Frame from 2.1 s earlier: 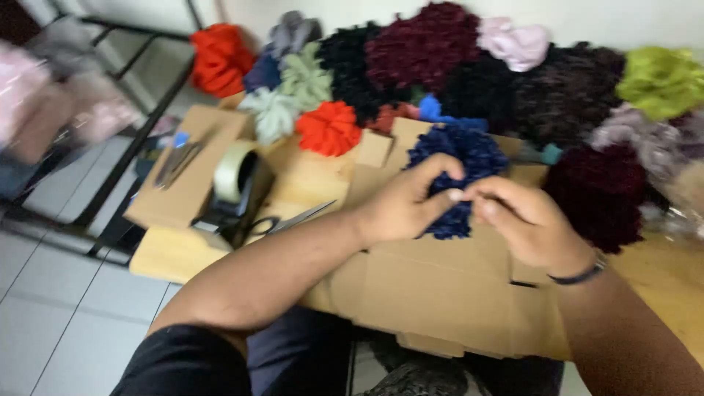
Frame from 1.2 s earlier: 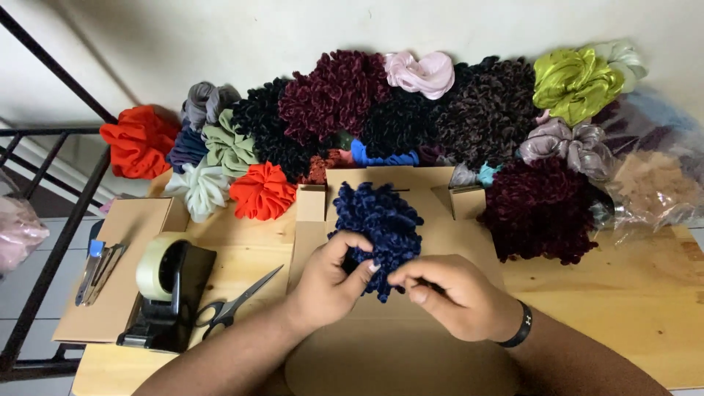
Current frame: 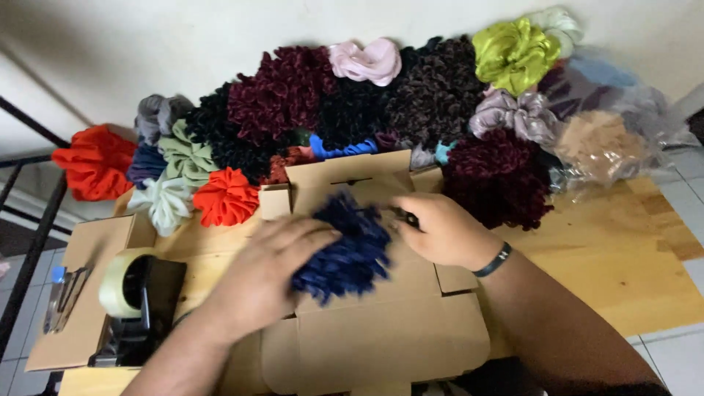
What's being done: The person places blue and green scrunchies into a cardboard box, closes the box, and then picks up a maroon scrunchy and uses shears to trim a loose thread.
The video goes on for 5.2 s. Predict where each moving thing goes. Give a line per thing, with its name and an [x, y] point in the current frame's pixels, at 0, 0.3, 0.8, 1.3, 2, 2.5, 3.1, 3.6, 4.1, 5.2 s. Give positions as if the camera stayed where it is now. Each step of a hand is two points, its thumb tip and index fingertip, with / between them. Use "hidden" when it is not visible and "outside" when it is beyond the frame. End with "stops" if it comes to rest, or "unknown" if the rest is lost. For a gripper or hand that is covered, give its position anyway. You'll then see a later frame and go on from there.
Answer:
navy blue ruffled scrunchie: [343, 249] [337, 251] [337, 254] [321, 255] stops
lime green satin scrunchie: [515, 54] [515, 54] [511, 52] [456, 87] [383, 252] [421, 286] [379, 302] [371, 303] [376, 298] [376, 311]
small black thread snips: [408, 218] [411, 216] [447, 163] [497, 88] [483, 274] [502, 281] [510, 292] [421, 325] [421, 344] [399, 366]
left hand: [316, 276]/[337, 235] [326, 290]/[323, 223] [316, 270]/[320, 233] [266, 259]/[266, 235] [389, 328]/[377, 268] [431, 377]/[434, 319] [376, 328]/[372, 308] [375, 330]/[373, 300] [382, 355]/[370, 290] [359, 337]/[384, 297]
right hand: [395, 223]/[382, 208] [396, 223]/[385, 206] [518, 69]/[544, 14] [468, 79]/[463, 79] [468, 274]/[467, 256] [484, 281]/[479, 260] [494, 291]/[487, 271] [414, 330]/[399, 302] [408, 346]/[392, 329] [393, 368]/[374, 369]

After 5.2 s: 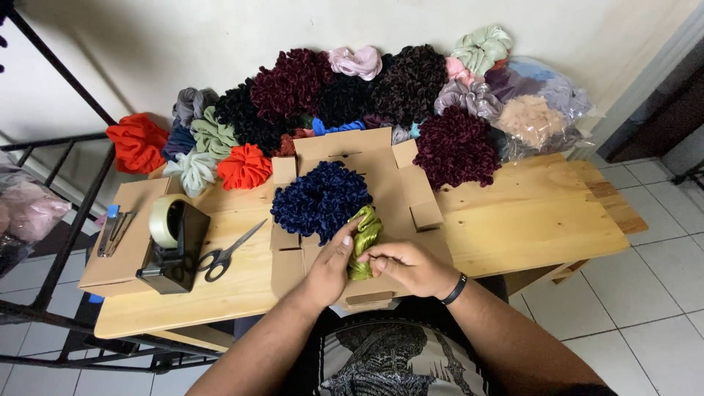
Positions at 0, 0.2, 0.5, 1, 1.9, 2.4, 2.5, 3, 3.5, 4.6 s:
small black thread snips: [380, 257] [381, 266] [401, 249] [406, 233] [397, 239] hidden hidden hidden hidden [404, 238]
left hand: [350, 237]/[369, 217] [351, 236]/[370, 220] [369, 257]/[370, 219] [364, 268]/[366, 219] [382, 260]/[383, 252] [380, 272]/[383, 265] [381, 272]/[371, 246] [383, 264]/[381, 257] [380, 261]/[382, 248] [374, 262]/[372, 248]
right hand: [375, 257]/[362, 263] [370, 267]/[365, 277] [402, 240]/[387, 240] [409, 228]/[392, 221] [401, 238]/[384, 241] [395, 235]/[377, 235] [388, 240]/[376, 242] [401, 234]/[383, 217] [402, 236]/[387, 240] [403, 232]/[386, 220]

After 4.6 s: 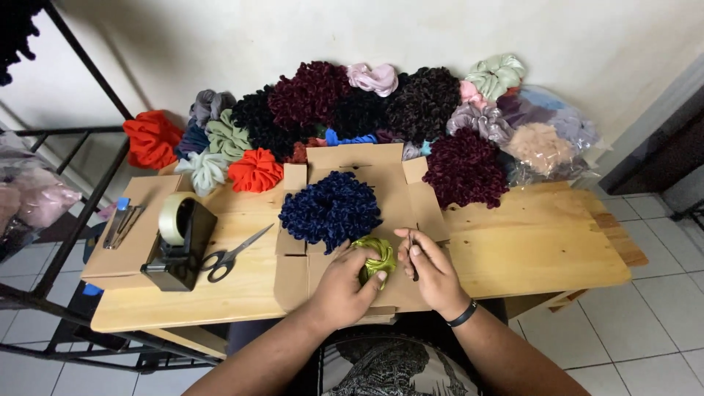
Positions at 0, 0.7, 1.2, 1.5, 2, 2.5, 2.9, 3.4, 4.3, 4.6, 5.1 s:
left hand: [382, 274]/[380, 261] [390, 291]/[389, 272] [389, 288]/[382, 285] [389, 303]/[386, 303] [392, 292]/[394, 265] [387, 291]/[383, 289] [388, 290]/[393, 248] [388, 296]/[385, 292] [387, 286]/[381, 285] [388, 288]/[379, 263] [389, 289]/[383, 281]
right hand: [412, 246]/[396, 233] [402, 255]/[387, 245] [404, 257]/[392, 265] [389, 259]/[385, 238] [404, 253]/[397, 244] [408, 255]/[393, 251] [402, 259]/[386, 253] [399, 254]/[396, 232] [405, 258]/[394, 262] [397, 261]/[384, 254] [411, 255]/[393, 253]

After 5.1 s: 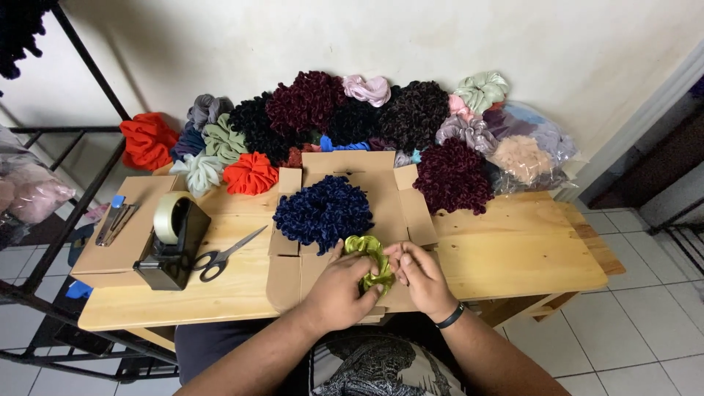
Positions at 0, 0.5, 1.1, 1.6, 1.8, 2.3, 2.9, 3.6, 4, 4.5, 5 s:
lime green satin scrunchie: [371, 261] [373, 268] [365, 256] [377, 266] [374, 262] [374, 266] [373, 271] [371, 281] [371, 287] [372, 259] [369, 251]
left hand: [380, 289]/[374, 280] [380, 297]/[378, 291] [379, 292]/[381, 282] [381, 301]/[380, 297] [380, 295]/[375, 241] [381, 298]/[381, 289] [376, 297]/[384, 259] [366, 299]/[371, 283] [368, 303]/[368, 292] [378, 302]/[387, 261] [373, 297]/[379, 275]
right hand: [401, 256]/[385, 254] [383, 258]/[382, 259] [391, 264]/[378, 269] [385, 259]/[388, 266] [391, 259]/[387, 261] [402, 254]/[383, 259] [392, 266]/[384, 264] [392, 259]/[378, 258] [391, 258]/[382, 237] [393, 264]/[387, 265] [390, 260]/[376, 261]

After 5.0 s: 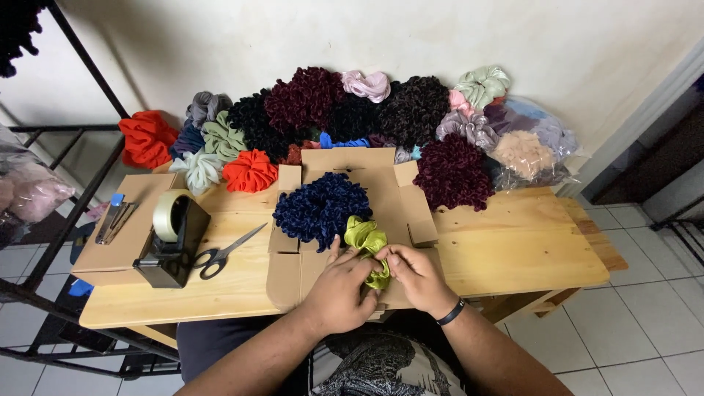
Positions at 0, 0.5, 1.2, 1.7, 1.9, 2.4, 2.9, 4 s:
lime green satin scrunchie: [368, 249] [374, 257] [371, 250] [371, 258] [370, 257] [371, 256] [372, 260] [373, 266]
left hand: [373, 294]/[379, 273] [376, 296]/[384, 267] [376, 290]/[379, 272] [377, 290]/[371, 239] [376, 291]/[378, 249] [376, 290]/[379, 268] [379, 293]/[376, 245] [374, 280]/[368, 247]
right hand: [390, 257]/[376, 259] [397, 252]/[380, 252] [390, 257]/[378, 268] [394, 255]/[383, 248] [392, 256]/[381, 249] [391, 260]/[382, 269] [389, 257]/[379, 256] [460, 230]/[464, 216]

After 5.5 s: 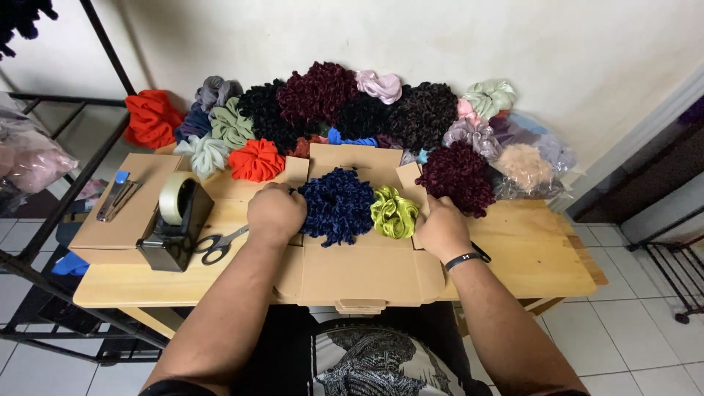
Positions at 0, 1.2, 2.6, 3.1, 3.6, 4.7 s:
navy blue ruffled scrunchie: [334, 206] [334, 206] [334, 206] [333, 242] [342, 271] [359, 244]
lime green satin scrunchie: [394, 212] [394, 212] [394, 212] [404, 226] [420, 269] [418, 261]
foldable cardboard mailer box: [357, 233] [357, 241] [355, 261] [353, 265] [356, 276] [367, 284]
left hand: [295, 195]/[289, 196] [304, 190]/[305, 185] [289, 175]/[312, 176] [315, 198]/[316, 189] [350, 219]/[346, 209] [373, 245]/[373, 205]
right hand: [420, 215]/[430, 199] [427, 223]/[429, 208] [421, 183]/[417, 180] [362, 262]/[354, 230] [365, 309]/[368, 297] [396, 240]/[406, 210]

